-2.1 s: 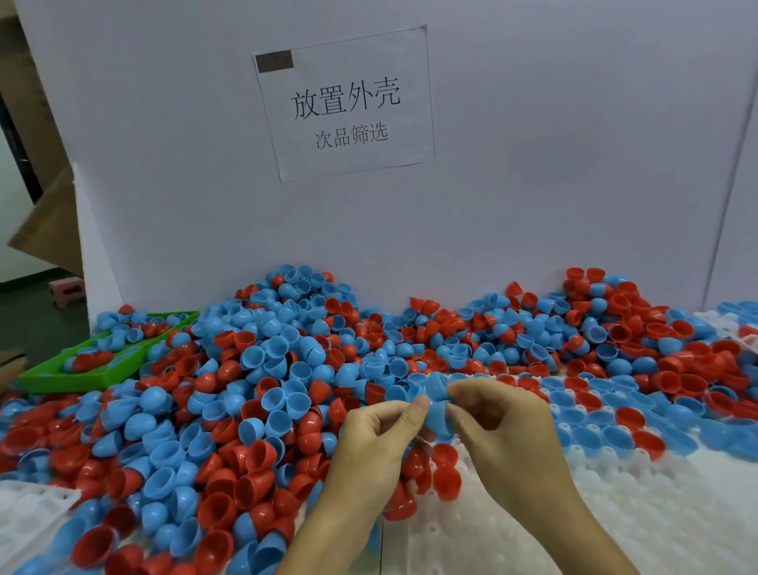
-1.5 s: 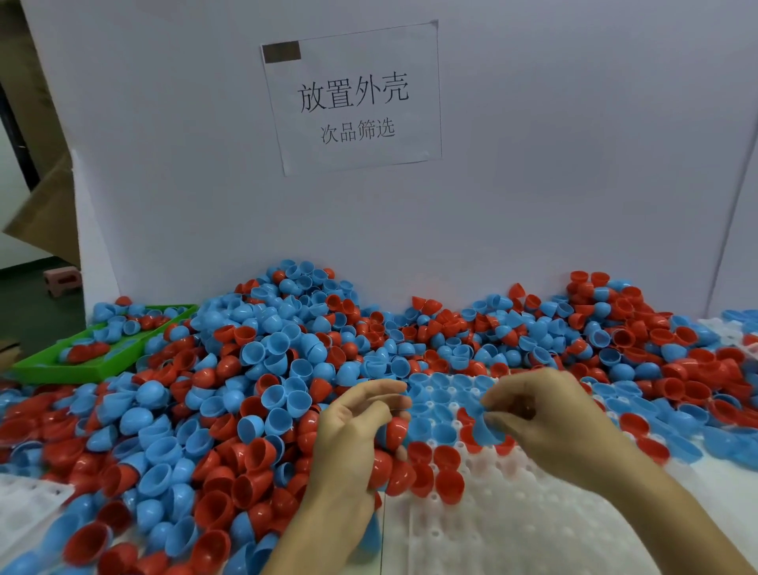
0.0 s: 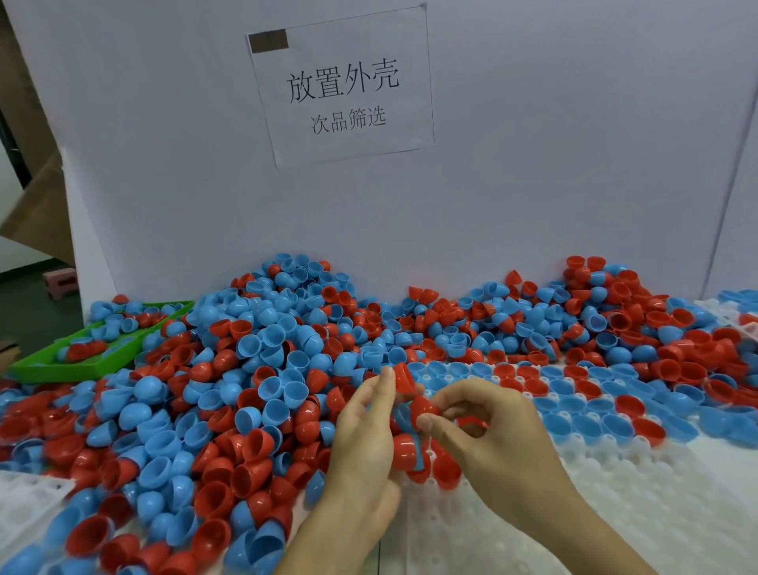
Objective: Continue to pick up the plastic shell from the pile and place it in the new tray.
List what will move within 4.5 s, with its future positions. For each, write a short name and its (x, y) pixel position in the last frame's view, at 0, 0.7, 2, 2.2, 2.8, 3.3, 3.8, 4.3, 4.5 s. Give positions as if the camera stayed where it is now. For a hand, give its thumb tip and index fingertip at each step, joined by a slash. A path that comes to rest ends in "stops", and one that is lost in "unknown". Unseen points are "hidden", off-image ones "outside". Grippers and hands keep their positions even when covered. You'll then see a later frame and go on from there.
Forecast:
red plastic shell: (412, 395) (442, 412) hidden hidden (510, 466) stops
blue plastic shell: hidden hidden (420, 448) (426, 443) (447, 411) (439, 401) (487, 391) (543, 467) (544, 466)
red plastic shell: hidden hidden hidden hidden (417, 452) (416, 457) (423, 452) (393, 446) (389, 442)
left hand: (389, 369)/(412, 377) (443, 390)/(463, 403) (416, 397)/(438, 376) (426, 391)/(436, 372) (437, 386)/(456, 412) (457, 412)/(446, 385) (453, 406)/(452, 388) (403, 424)/(414, 380) (398, 426)/(413, 380)
right hand: (414, 420)/(424, 418) (446, 421)/(428, 407) (421, 446)/(396, 439) (434, 433)/(408, 437) (465, 416)/(441, 413) (441, 398)/(439, 396) (489, 392)/(480, 388) (536, 466)/(515, 451) (534, 448)/(515, 439)

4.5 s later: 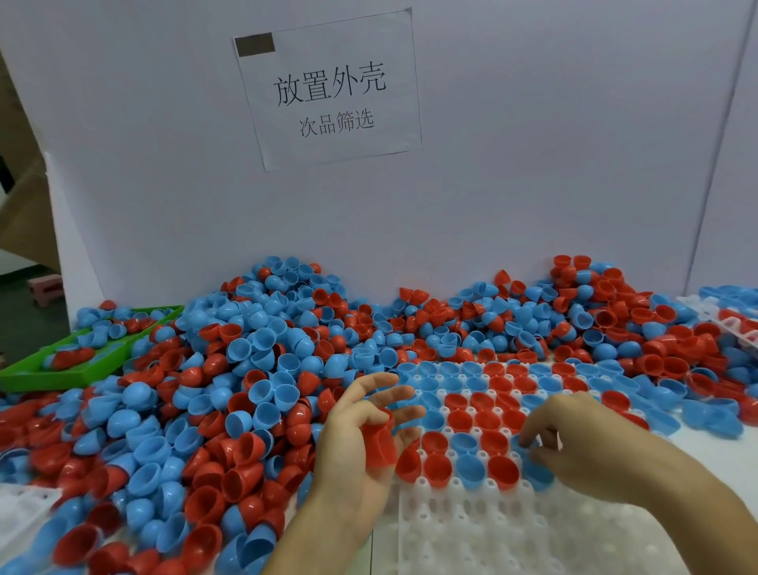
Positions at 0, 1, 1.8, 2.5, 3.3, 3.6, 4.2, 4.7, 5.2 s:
red plastic shell: (379, 442) (480, 401) (565, 463) stops
left hand: (389, 426)/(403, 380) (384, 376)/(412, 374) (371, 382)/(401, 382) (312, 356)/(273, 306) (275, 315)/(264, 297) (277, 308)/(271, 299) (334, 335)/(299, 287) (325, 338)/(300, 311) (303, 297)/(289, 293)
right hand: (523, 444)/(505, 436) (471, 405)/(463, 404) (558, 450)/(536, 447) (555, 402)/(531, 396) stops

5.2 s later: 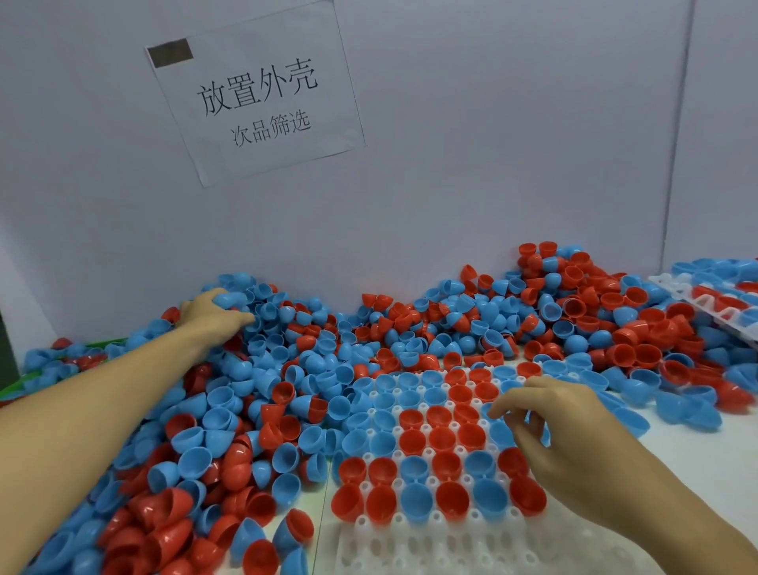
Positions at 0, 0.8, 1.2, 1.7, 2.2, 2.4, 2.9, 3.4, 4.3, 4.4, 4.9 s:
bunch of blue and red shells: hidden hidden hidden (240, 346) (220, 325) (211, 318) (222, 327) (302, 398) (311, 437) stops
blue plastic shell: hidden hidden hidden hidden hidden hidden hidden hidden (331, 416) (336, 418) (365, 408)
red plastic shell: hidden hidden hidden hidden (201, 297) (182, 291) (184, 304) (248, 384) (265, 406) (266, 405) (271, 406)
left hand: (252, 318)/(237, 314) (264, 311)/(240, 277) (277, 373)/(243, 333) (259, 376)/(250, 351) (249, 328)/(225, 328) (238, 312)/(217, 312) (245, 313)/(239, 313) (322, 387)/(320, 392) (338, 410)/(337, 404) stops
right hand: (502, 412)/(476, 407) (498, 418)/(472, 411) (495, 420)/(469, 411) (494, 423)/(468, 416) (493, 420)/(467, 416) (494, 422)/(466, 420) (491, 424)/(463, 418) (485, 426)/(457, 419) (353, 412)/(343, 404) (361, 411)/(355, 405) (380, 395)/(397, 416)

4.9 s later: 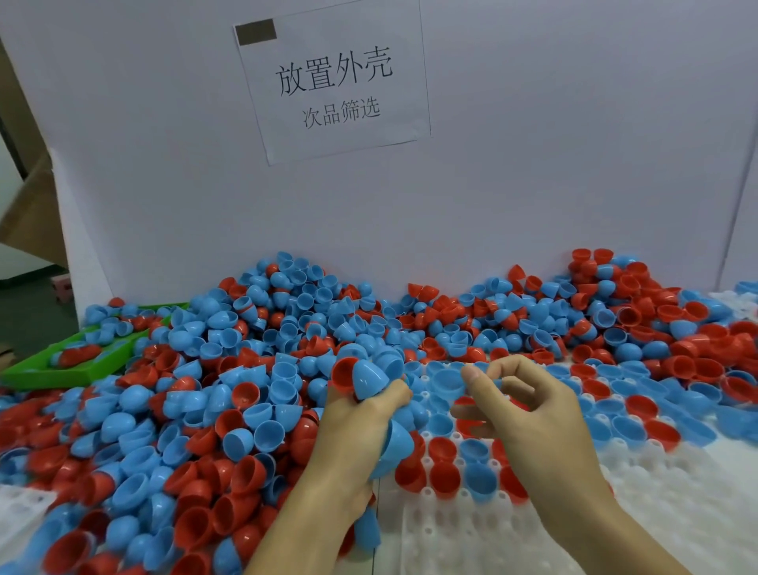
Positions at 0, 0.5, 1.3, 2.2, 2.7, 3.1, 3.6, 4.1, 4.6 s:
bunch of blue and red shells: (384, 409) (386, 412) (388, 410) (407, 420) (427, 434) (441, 444) (438, 450) stops
blue plastic shell: (454, 382) (426, 398) (519, 369) (621, 475) (631, 482) (646, 493) stops
blue plastic shell: hidden hidden hidden hidden (443, 379) (454, 368) (474, 368) (486, 394) (490, 380)
blue plastic shell: hidden hidden hidden hidden hidden hidden hidden (478, 446) (456, 539)
red plastic shell: (343, 375) (347, 376) (348, 375) (364, 379) (390, 383) (413, 388) (404, 384) (401, 381) (396, 378)
left hand: (411, 388)/(406, 381) (408, 394)/(406, 394) (413, 388)/(411, 383) (432, 399)/(432, 398) (452, 407)/(459, 403) (479, 417)/(486, 407) (474, 411)/(489, 408) (469, 398)/(470, 359) (461, 397)/(464, 383)
right hand: (466, 371)/(474, 395) (439, 382)/(430, 435) (523, 372)/(507, 354) (618, 469)/(591, 458) (456, 389)/(417, 339) (468, 402)/(465, 359) (466, 397)/(477, 367) (470, 397)/(473, 387) (491, 380)/(492, 361)

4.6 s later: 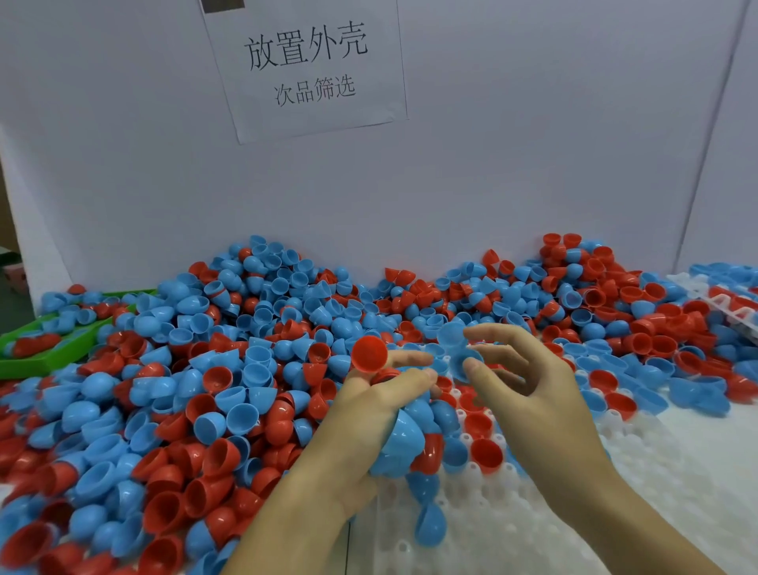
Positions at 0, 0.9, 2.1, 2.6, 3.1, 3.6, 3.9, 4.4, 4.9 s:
bunch of blue and red shells: (410, 427) (410, 425) (374, 409) (373, 402) (407, 442) (409, 437) (416, 441) (428, 454) (413, 432)
blue plastic shell: (459, 352) (592, 358) hidden (629, 448) stops
blue plastic shell: (428, 510) (428, 510) (428, 510) (447, 467) (475, 421) (463, 399) (464, 395) (480, 408) (653, 372)
red plastic shell: (371, 357) (371, 357) (326, 348) (333, 347) (389, 369) (382, 366) (394, 368) (407, 377) (377, 362)
left hand: (434, 373)/(437, 360) (431, 383)/(443, 377) (390, 357)/(399, 354) (391, 362)/(398, 358) (451, 401)/(464, 391) (443, 383)/(446, 375) (463, 389)/(459, 379) (476, 407)/(473, 397) (448, 382)/(461, 384)
right hand: (463, 357)/(464, 337) (584, 360)/(572, 347) (460, 432)/(454, 436) (452, 464)/(430, 441) (482, 423)/(469, 383) (487, 389)/(495, 405) (463, 395)/(470, 425) (463, 402)/(463, 392) (657, 379)/(640, 370)

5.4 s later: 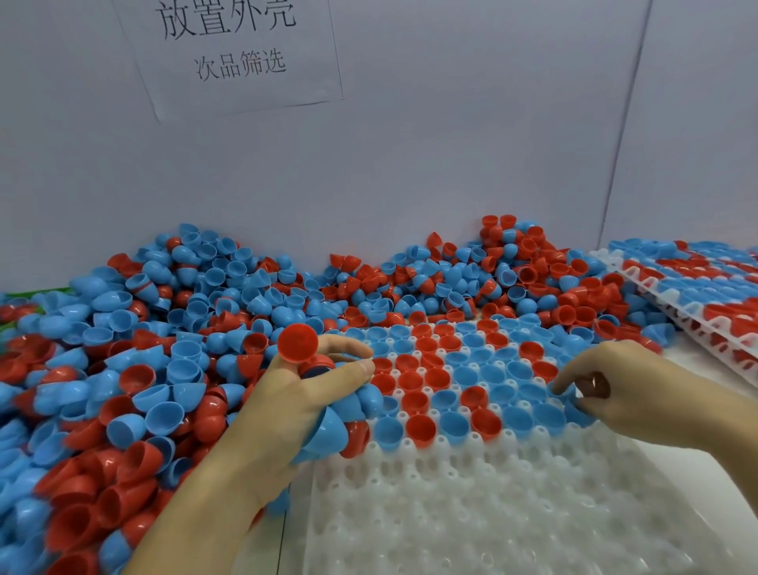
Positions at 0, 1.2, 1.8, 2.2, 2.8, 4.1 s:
red plastic shell: (301, 347) (305, 346) (403, 344) (374, 350) (386, 348) (605, 400)
left hand: (373, 370)/(374, 355) (373, 374)/(376, 365) (395, 380)/(408, 366) (364, 333)/(378, 350) (375, 347)/(382, 356) (366, 359)/(378, 358)
right hand: (567, 405)/(540, 397) (301, 349)/(309, 305) (403, 314)/(408, 318) (376, 356)/(382, 378) (386, 360)/(370, 339) (590, 398)/(590, 398)

